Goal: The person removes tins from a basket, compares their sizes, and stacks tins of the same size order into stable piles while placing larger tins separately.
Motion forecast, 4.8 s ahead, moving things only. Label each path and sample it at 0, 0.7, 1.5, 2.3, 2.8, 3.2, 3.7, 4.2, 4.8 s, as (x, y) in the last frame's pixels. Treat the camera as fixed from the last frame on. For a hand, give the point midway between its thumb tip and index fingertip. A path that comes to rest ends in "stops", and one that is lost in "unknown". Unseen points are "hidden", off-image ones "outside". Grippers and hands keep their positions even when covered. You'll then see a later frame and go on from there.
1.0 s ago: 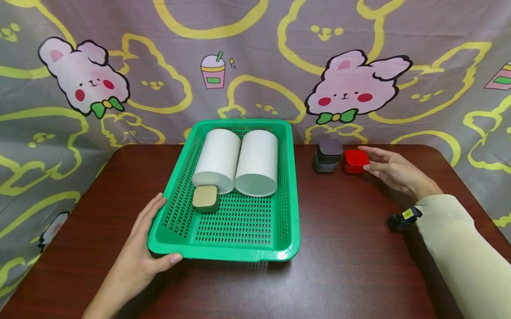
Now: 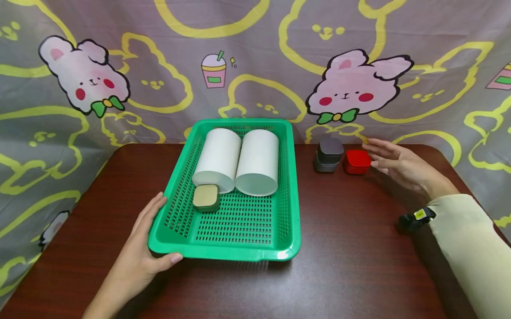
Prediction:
right hand: (370, 151) (368, 135) (333, 123) (258, 141) (218, 153) (201, 167) (199, 183) (201, 191) (203, 196)

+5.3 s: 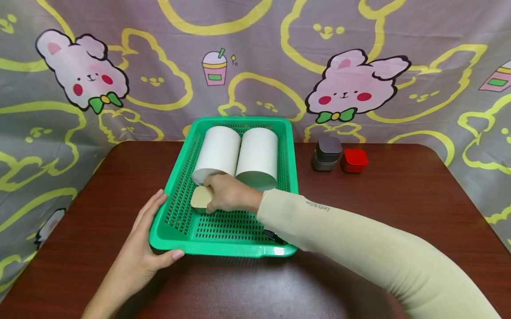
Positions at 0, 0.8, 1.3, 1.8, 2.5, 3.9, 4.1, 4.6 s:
small gold square tin: (203, 198) (201, 199) (198, 193) (215, 174) (289, 153) (367, 147) (367, 147) (364, 149)
right hand: (203, 200) (200, 196) (197, 191) (215, 171) (291, 149) (372, 143) (370, 143) (367, 146)

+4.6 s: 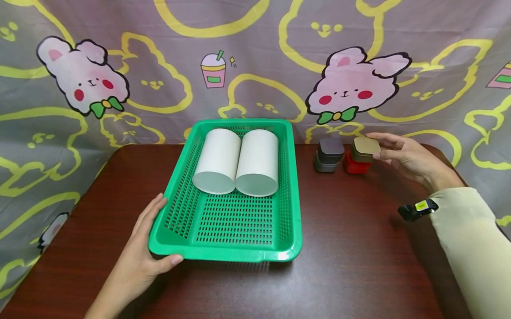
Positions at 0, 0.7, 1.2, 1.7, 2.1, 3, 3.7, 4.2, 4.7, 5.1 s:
right hand: (369, 145) (368, 146) (368, 145) (375, 137) (374, 125) (321, 120) (273, 126) (251, 125) (244, 134) (245, 139)

